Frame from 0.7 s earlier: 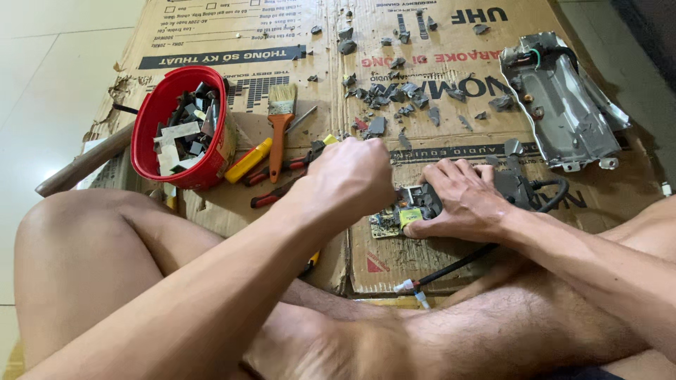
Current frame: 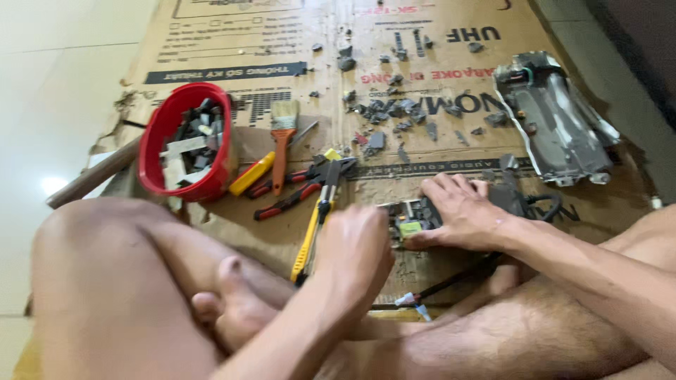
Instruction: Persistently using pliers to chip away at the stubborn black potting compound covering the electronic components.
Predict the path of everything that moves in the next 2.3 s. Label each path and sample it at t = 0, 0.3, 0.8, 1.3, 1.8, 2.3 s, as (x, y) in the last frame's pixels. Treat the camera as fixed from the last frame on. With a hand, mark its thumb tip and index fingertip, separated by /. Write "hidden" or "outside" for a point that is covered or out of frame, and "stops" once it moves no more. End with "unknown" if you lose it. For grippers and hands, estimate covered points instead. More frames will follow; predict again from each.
small thin screwdriver: hidden hidden (360, 214) (360, 226) (344, 229) (345, 231)
left hand: (371, 240)/(375, 239) (369, 257)/(372, 258) (362, 210)/(363, 212) (357, 227)/(367, 223) (339, 231)/(349, 228) (342, 237)/(353, 231)
right hand: (405, 244)/(421, 201) (404, 243)/(421, 198) (403, 245)/(420, 199) (391, 227)/(400, 207) (384, 225)/(392, 223) (390, 217)/(390, 214)

